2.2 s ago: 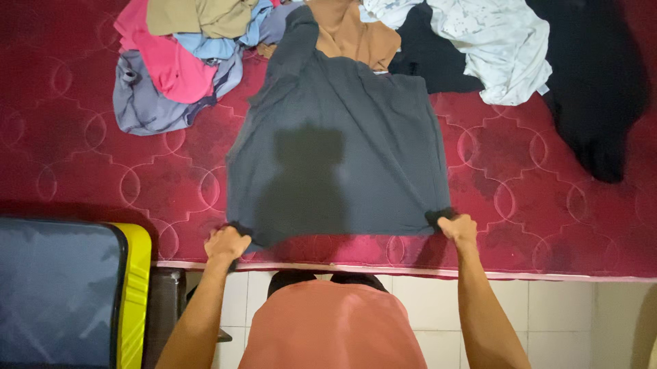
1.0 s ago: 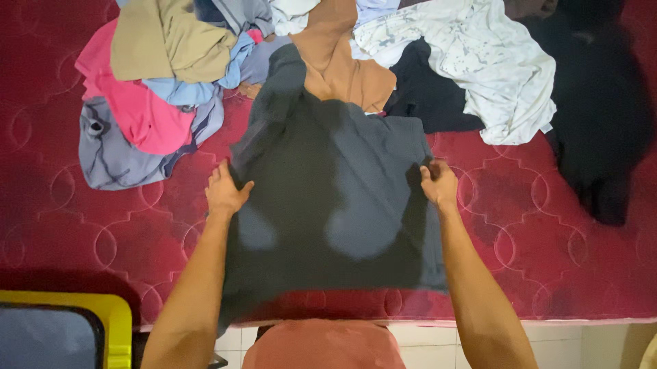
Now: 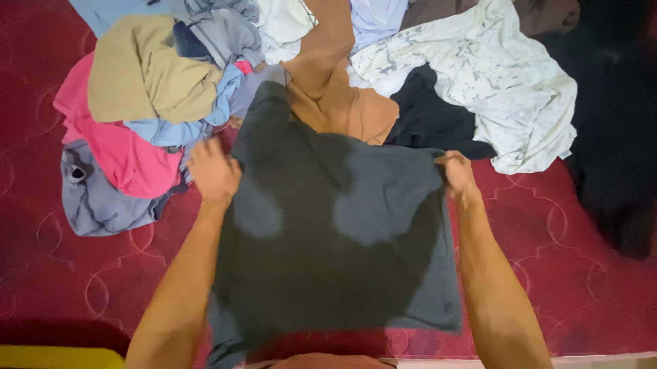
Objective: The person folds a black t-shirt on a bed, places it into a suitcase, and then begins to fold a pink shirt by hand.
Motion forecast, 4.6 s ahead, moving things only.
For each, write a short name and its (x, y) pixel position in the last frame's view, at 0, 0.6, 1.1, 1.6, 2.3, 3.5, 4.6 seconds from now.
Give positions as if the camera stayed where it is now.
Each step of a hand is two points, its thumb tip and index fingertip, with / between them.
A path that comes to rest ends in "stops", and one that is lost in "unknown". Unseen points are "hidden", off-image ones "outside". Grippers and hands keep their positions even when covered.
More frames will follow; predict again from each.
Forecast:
black t-shirt with flag print: (334, 234) (327, 224) (324, 221) (324, 231) (336, 232) (339, 268) (334, 211)
left hand: (231, 157)/(215, 144) (340, 168)/(349, 146) (277, 224)/(266, 204) (232, 284)/(186, 276) (237, 340)/(223, 333) (196, 345)/(215, 347) (226, 298)/(207, 292)
right hand: (443, 157)/(443, 156) (439, 163)/(459, 143) (428, 228)/(453, 224) (434, 281)/(449, 282) (462, 315)/(465, 317) (478, 322)/(480, 318) (458, 258)/(468, 253)

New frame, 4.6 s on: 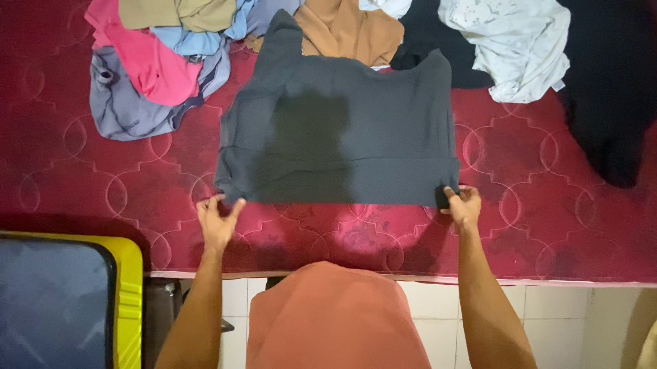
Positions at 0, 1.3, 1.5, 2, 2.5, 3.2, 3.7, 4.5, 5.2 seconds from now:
black t-shirt with flag print: (339, 133) (330, 157) (324, 162) (308, 162) (307, 163) (320, 158) (316, 155) (321, 157) (315, 158)
left hand: (238, 201)/(221, 196) (223, 226)/(208, 218) (221, 216)/(195, 188) (197, 188)/(195, 178) (208, 184)/(206, 170) (214, 151)/(216, 142) (202, 198)/(209, 197) (208, 197)/(198, 188) (212, 229)/(201, 228)
right hand: (447, 188)/(458, 186) (444, 214)/(469, 205) (372, 201)/(381, 188) (218, 219)/(238, 197) (239, 204)/(245, 181) (268, 162)/(264, 159) (270, 188)/(278, 191) (266, 203)/(269, 184) (267, 210)/(266, 179)

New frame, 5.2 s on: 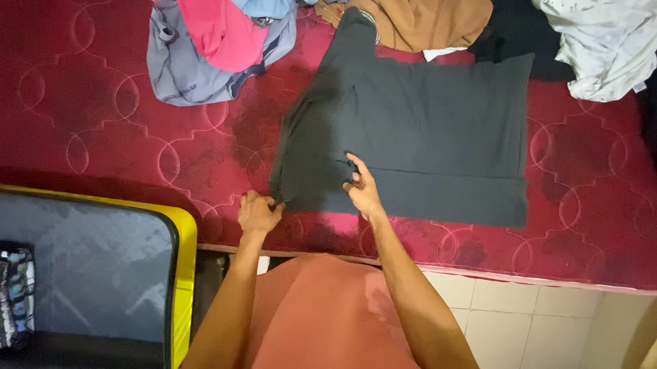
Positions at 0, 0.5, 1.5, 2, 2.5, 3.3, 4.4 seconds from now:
left hand: (287, 205)/(274, 202) (288, 164)/(279, 152) (293, 164)/(283, 147) (293, 159)/(285, 147) (269, 159)/(266, 163) (272, 144)/(252, 143) (313, 63)/(306, 51)
right hand: (346, 189)/(346, 156) (344, 191)/(340, 159) (343, 186)/(343, 162) (371, 172)/(371, 160) (499, 196)/(529, 196) (512, 190)/(540, 188) (533, 85)/(542, 85)

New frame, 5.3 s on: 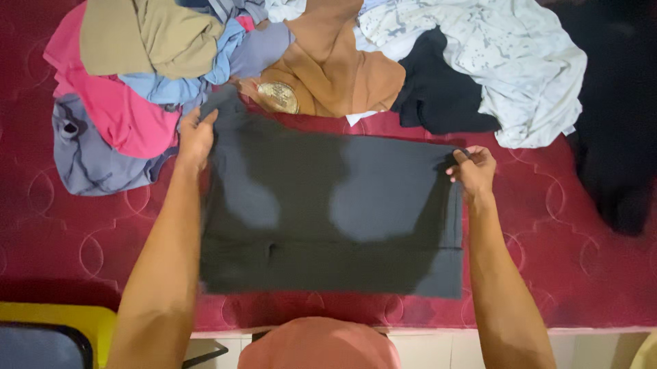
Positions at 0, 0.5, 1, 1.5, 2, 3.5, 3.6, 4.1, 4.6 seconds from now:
black t-shirt with flag print: (333, 212) (328, 241) (323, 243) (327, 244) (332, 253) (329, 239) (328, 236) (328, 233) (323, 232)
left hand: (217, 113)/(220, 107) (187, 206)/(194, 189) (203, 261)/(210, 253) (206, 250)/(211, 239) (184, 212)/(184, 194) (214, 200)/(195, 181) (214, 196)/(199, 178) (198, 187)/(196, 178) (196, 181)/(189, 168)
right hand: (457, 152)/(465, 151) (472, 225)/(476, 207) (446, 251)/(455, 244) (452, 235)/(447, 232) (480, 202)/(475, 206) (447, 209)/(472, 204) (445, 207)/(468, 205) (455, 198)/(474, 187) (453, 192)/(473, 173)

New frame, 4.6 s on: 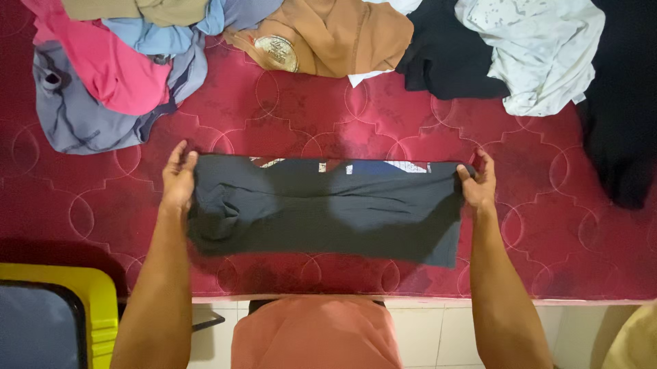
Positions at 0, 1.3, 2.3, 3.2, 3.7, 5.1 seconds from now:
black t-shirt with flag print: (325, 207) (321, 216) (320, 216) (309, 219) (310, 219) (317, 214)
left hand: (195, 154)/(187, 141) (244, 222)/(241, 212) (243, 272)/(233, 266) (202, 267)/(187, 237) (222, 266)/(211, 247) (205, 210)/(172, 191)
right hand: (458, 167)/(479, 148) (346, 224)/(345, 214) (256, 272)/(244, 245) (253, 231)/(256, 229) (262, 227)/(253, 221) (315, 204)/(320, 198)

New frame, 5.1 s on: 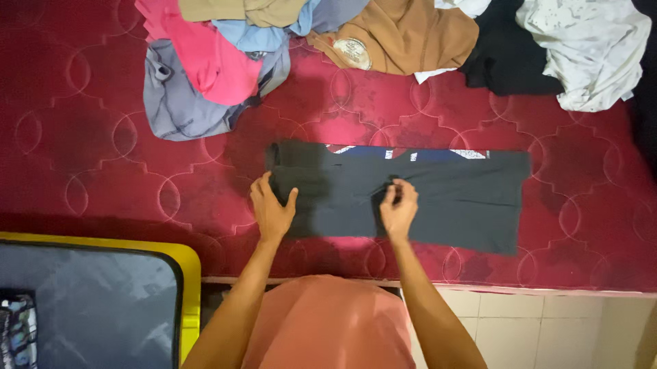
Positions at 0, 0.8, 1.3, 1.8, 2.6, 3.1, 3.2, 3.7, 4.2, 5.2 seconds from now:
black t-shirt with flag print: (397, 195) (390, 191) (394, 193) (439, 194) (384, 194) (369, 190) (367, 190) stops
left hand: (295, 190)/(268, 171) (322, 220)/(316, 193) (350, 213)/(347, 186) (400, 220)/(385, 195) (333, 193)/(345, 188) (336, 214)/(330, 213) (334, 212)/(325, 213) (332, 209)/(324, 209) (330, 210)/(324, 213) (335, 211)/(308, 197)
right hand: (391, 188)/(396, 182) (509, 195)/(519, 205) (511, 192)/(514, 202) (575, 180)/(565, 178) (368, 188)/(368, 171) (350, 156)/(353, 145) (354, 148)/(362, 128) (344, 159)/(354, 142) (346, 153)/(340, 140) (333, 148)/(340, 126)

